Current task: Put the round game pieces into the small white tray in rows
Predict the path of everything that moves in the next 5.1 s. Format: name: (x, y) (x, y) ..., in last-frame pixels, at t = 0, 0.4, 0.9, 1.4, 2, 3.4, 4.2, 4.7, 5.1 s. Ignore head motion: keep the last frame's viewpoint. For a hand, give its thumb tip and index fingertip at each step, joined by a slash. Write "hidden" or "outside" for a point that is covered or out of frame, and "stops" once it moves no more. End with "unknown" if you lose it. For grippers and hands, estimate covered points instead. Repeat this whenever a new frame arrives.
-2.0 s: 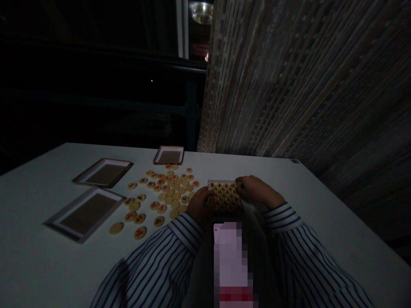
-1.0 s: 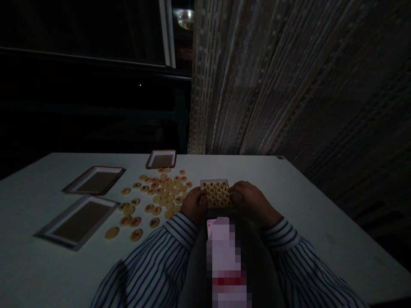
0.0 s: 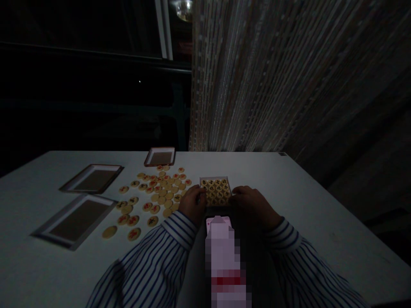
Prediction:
right hand: (234, 205)/(230, 202) (232, 205)/(229, 200) (228, 209)/(224, 201) (236, 196)/(232, 192) (228, 179)/(228, 180) (225, 179)/(227, 180) (229, 187)/(227, 186) (229, 193)/(230, 193) (227, 194)/(231, 192)

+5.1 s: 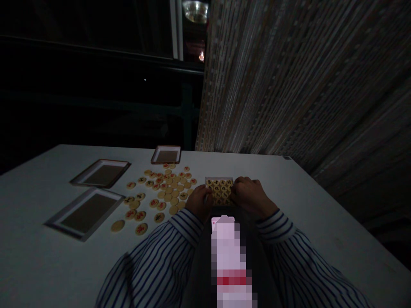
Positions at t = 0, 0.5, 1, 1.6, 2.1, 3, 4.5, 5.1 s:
left hand: (210, 196)/(213, 193) (210, 195)/(213, 193) (209, 195)/(212, 193) (210, 196)/(213, 193) (208, 193)/(210, 190) (174, 184)/(174, 180) (176, 203)/(181, 200) (174, 200)/(178, 195)
right hand: (233, 194)/(235, 193) (232, 194)/(235, 193) (240, 193)/(238, 188) (239, 197)/(236, 201) (243, 193)/(239, 194) (248, 188)/(243, 188) (190, 212)/(193, 205) (189, 213)/(190, 208)

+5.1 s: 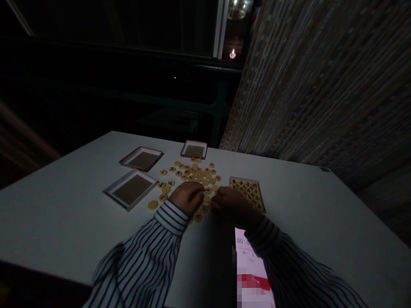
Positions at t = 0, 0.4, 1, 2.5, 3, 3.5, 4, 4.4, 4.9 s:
round wooden game piece with red character: hidden (215, 198) (217, 201) (254, 200) (263, 198) (267, 200) (263, 203) (261, 204) hidden
left hand: (202, 192)/(205, 189) (202, 191)/(206, 188) (214, 198)/(213, 196) (252, 198)/(252, 196) (239, 194)/(240, 192) (235, 194)/(236, 190) (234, 196)/(235, 191) (235, 197)/(236, 192) (235, 198)/(237, 194)
right hand: (214, 208)/(214, 203) (216, 201)/(216, 196) (218, 205)/(219, 199) (252, 205)/(249, 197) (261, 202)/(259, 194) (267, 204)/(266, 198) (264, 207)/(261, 202) (264, 209)/(260, 203) (262, 210)/(260, 205)

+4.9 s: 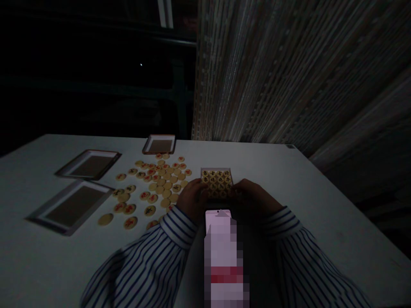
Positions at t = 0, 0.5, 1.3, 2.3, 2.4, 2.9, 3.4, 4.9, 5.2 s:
left hand: (205, 191)/(207, 186) (205, 192)/(207, 187) (206, 193)/(208, 188) (206, 193)/(209, 189) (206, 193)/(209, 190) (206, 193)/(209, 189) (206, 194)/(208, 189) (192, 184)/(193, 178) (177, 193)/(178, 185)
right hand: (234, 197)/(232, 192) (234, 196)/(231, 190) (235, 197)/(231, 192) (236, 200)/(231, 183) (236, 200)/(231, 184) (235, 195)/(231, 189) (234, 195)/(232, 190) (236, 191)/(235, 184) (236, 190)/(234, 186)

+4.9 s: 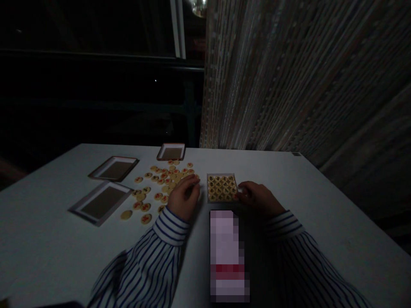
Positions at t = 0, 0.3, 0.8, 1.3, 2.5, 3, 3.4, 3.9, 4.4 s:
left hand: (199, 185)/(200, 181) (186, 192)/(187, 186) (155, 202)/(158, 196) (166, 205)/(169, 198) (180, 214)/(180, 208) (181, 215)/(183, 210) (182, 215)/(183, 209) (181, 213)/(184, 205) (183, 211)/(181, 201)
right hand: (239, 194)/(239, 188) (239, 193)/(237, 190) (234, 194)/(232, 190) (220, 195)/(217, 196) (204, 207)/(200, 205) (205, 207)/(201, 205) (204, 206)/(201, 204) (205, 206)/(201, 204) (213, 196)/(211, 200)

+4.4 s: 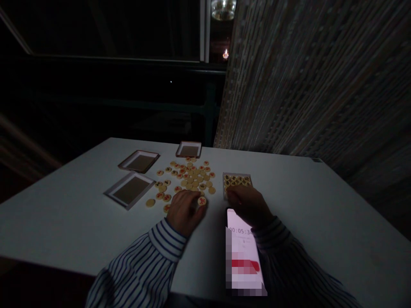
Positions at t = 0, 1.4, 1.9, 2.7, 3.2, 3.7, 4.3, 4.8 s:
round wooden game piece with red character: (202, 201) (238, 190) (239, 186) (238, 187) (246, 186) (247, 193) (244, 195) (244, 196)
left hand: (202, 205)/(201, 195) (239, 193)/(239, 183) (237, 190)/(236, 185) (237, 187)/(236, 185) (225, 184)/(225, 181) (226, 187)/(226, 184) stops
right hand: (231, 193)/(228, 197) (242, 188)/(240, 187) (243, 186)/(240, 185) (237, 193)/(234, 185) (246, 190)/(244, 183) (246, 196)/(244, 192) (245, 199)/(243, 193) (245, 200)/(243, 193)

